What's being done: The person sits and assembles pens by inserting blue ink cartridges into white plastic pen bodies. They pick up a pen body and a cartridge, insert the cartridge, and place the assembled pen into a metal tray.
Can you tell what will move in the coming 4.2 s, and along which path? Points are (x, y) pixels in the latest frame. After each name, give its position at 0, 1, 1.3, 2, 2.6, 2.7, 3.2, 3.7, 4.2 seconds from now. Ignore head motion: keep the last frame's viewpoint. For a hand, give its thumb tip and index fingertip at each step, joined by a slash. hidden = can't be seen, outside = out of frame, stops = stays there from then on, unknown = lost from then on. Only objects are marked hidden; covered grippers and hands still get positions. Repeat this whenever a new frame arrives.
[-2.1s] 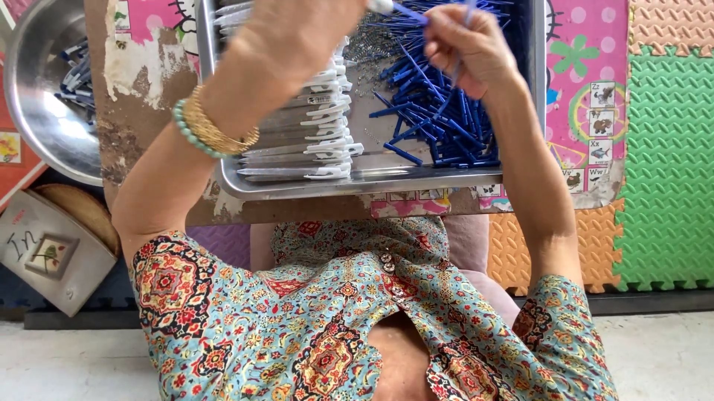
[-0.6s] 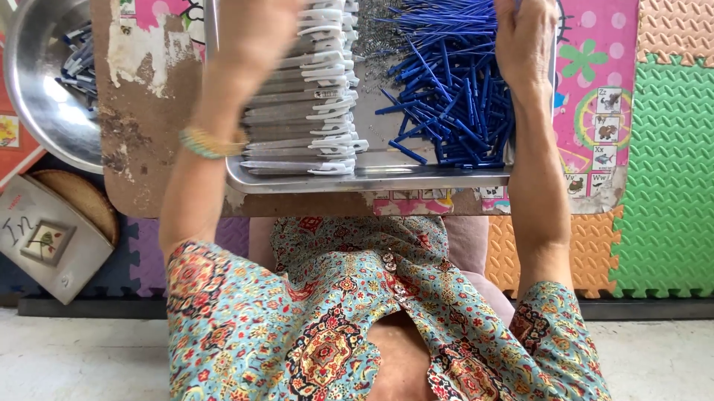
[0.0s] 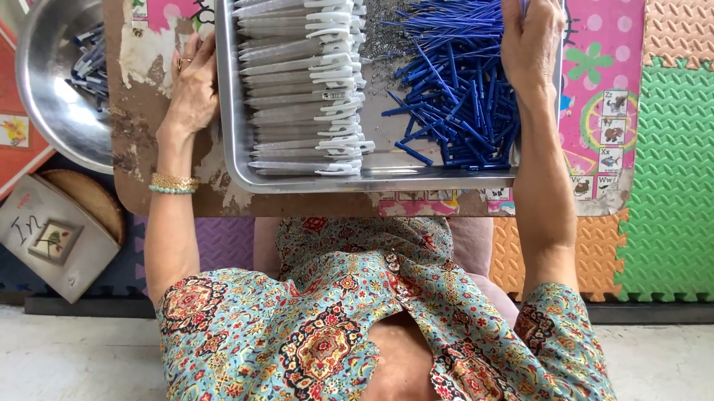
blue and white retractable pen: hidden (529, 9) (517, 25) (522, 3) (513, 25) (512, 26) (504, 25) (462, 89) (481, 12)
white and clear pen: hidden (200, 48) (203, 40) (390, 31) (397, 51) (397, 55) (398, 56) (388, 67) (403, 81)
left hand: (245, 84)/(228, 34) (208, 81)/(184, 64) (199, 68)/(189, 61) (388, 53)/(392, 31) (402, 57)/(413, 19) (403, 60)/(416, 18) (404, 58)/(414, 14) (403, 61)/(416, 24) (403, 96)/(427, 60)
right hand: outside/(526, 24) outside/(514, 28) outside/(494, 14) (451, 5)/(453, 7) (437, 17)/(449, 13) (434, 18)/(446, 16) (427, 19)/(442, 19) (408, 42)/(415, 49) (452, 7)/(437, 35)

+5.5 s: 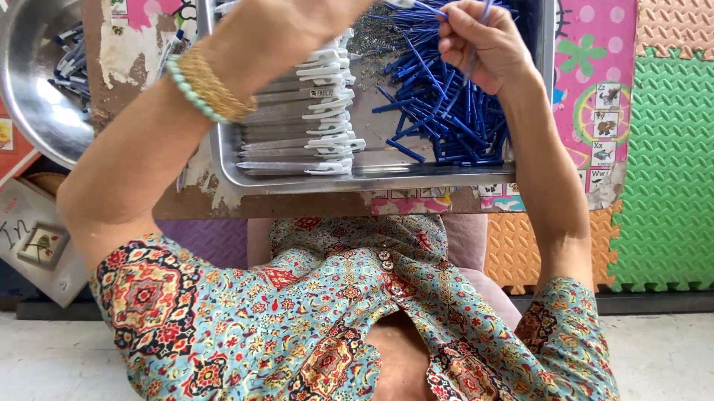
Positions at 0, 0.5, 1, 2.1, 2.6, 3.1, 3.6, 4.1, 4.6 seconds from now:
blue and white retractable pen: (480, 28) (506, 7) (494, 7) (518, 6) (518, 13) (500, 21) (489, 34) (483, 36) (491, 41)
white and clear pen: (165, 61) (165, 61) (165, 61) (169, 62) (145, 64) (355, 36) (364, 51) (365, 51) (355, 60)
right hand: (449, 16)/(443, 18) outside/(472, 14) outside/(453, 6) outside/(519, 29) outside/(481, 8) (428, 17)/(434, 9) (411, 17)/(427, 18) (407, 18)/(424, 24) (444, 12)/(430, 19)

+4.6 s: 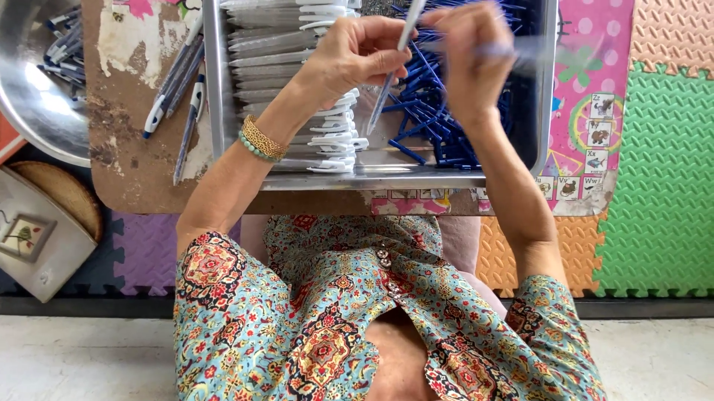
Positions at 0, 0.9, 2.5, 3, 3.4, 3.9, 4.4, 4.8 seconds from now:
blue and white retractable pen: (502, 51) hidden hidden hidden hidden hidden (512, 19) outside
white and clear pen: (396, 65) (393, 104) hidden hidden hidden hidden hidden hidden
white and clear pen: hidden hidden hidden hidden hidden (187, 54) (176, 44) (198, 22)
left hand: (407, 61)/(416, 39) (396, 110)/(427, 58) unknown
right hand: (458, 20)/(442, 26) outside outside/(510, 3) outside/(508, 7) outside/(506, 20) outside/(507, 8) outside/(492, 19) outside

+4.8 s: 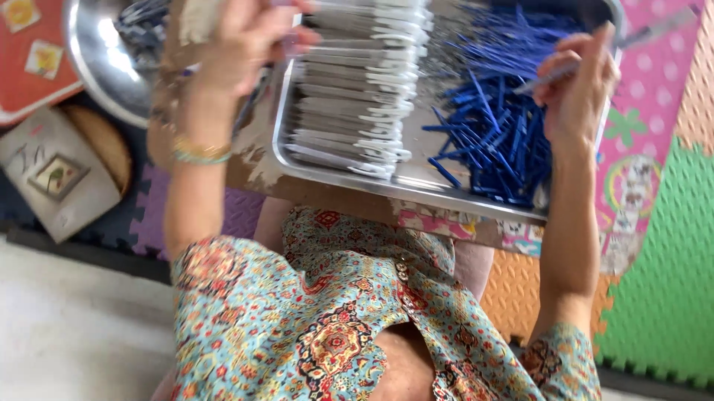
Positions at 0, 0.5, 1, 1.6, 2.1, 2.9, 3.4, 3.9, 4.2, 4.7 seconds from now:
blue and white retractable pen: (608, 50) (601, 42) (594, 50) (589, 56) (588, 55) (486, 106) (552, 52) (666, 66) (571, 62) (580, 62)
white and clear pen: (286, 22) (446, 46) (466, 64) (462, 70) (463, 70) (454, 77) (468, 75) (446, 60) (452, 64) (417, 48)
left hand: (293, 11)/(297, 1) (469, 22)/(479, 38) (478, 57)/(497, 26) (475, 60)/(495, 39) (476, 65)/(492, 35) (478, 63)/(486, 63) (474, 81)/(497, 63) (449, 67)/(476, 48) (457, 67)/(476, 64) unknown
right hand: (605, 30)/(555, 49) (548, 31)/(560, 34) (529, 34)/(539, 24) (524, 32)/(527, 32) (519, 32)/(523, 30) (472, 57)/(479, 71) (536, 32)/(517, 54) (661, 54)/(637, 76) (540, 56)/(521, 58) (610, 41)/(588, 47)

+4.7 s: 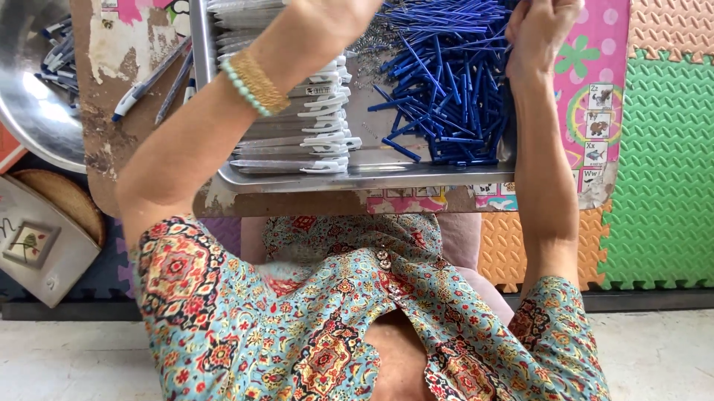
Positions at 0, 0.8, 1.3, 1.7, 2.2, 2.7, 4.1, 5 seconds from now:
blue and white retractable pen: (510, 7) (527, 4) outside outside outside (515, 4) (450, 28) (485, 10)
white and clear pen: (340, 30) (285, 17) hidden hidden hidden hidden hidden hidden
white and clear pen: (153, 79) (153, 79) (153, 79) (153, 79) (170, 74) (134, 64) (389, 56) (381, 55)
right hand: outside outside/(489, 10) outside/(478, 14) outside/(493, 6) outside/(480, 13) outside/(479, 6) outside/(430, 9) (411, 12)/(429, 10)

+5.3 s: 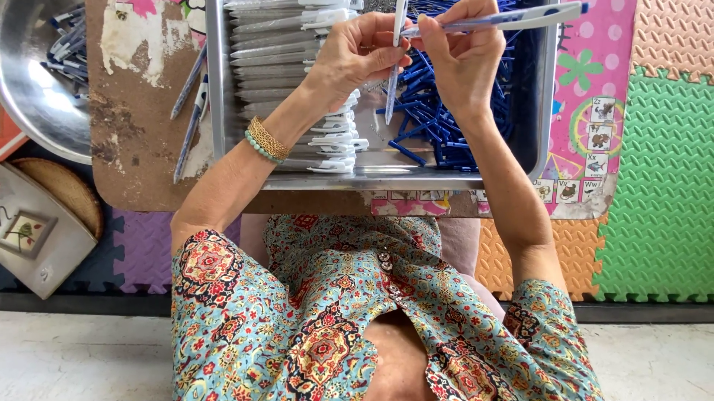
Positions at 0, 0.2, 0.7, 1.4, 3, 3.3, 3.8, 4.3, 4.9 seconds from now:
blue and white retractable pen: (496, 21) (469, 54) (480, 17) (552, 21) (507, 19) stops
white and clear pen: (395, 58) (393, 63) (397, 69) (393, 90) hidden (300, 17) hidden hidden hidden
left hand: (405, 55)/(410, 27) (404, 55)/(408, 32) (407, 70)/(422, 49) (400, 96)/(422, 45) unknown
right hand: (420, 19)/(437, 21) (406, 36)/(421, 40) outside/(447, 5) (534, 3)/(522, 35) outside/(479, 13) outside/(474, 11) outside/(472, 12) (478, 2)/(467, 17) (476, 2)/(464, 17)

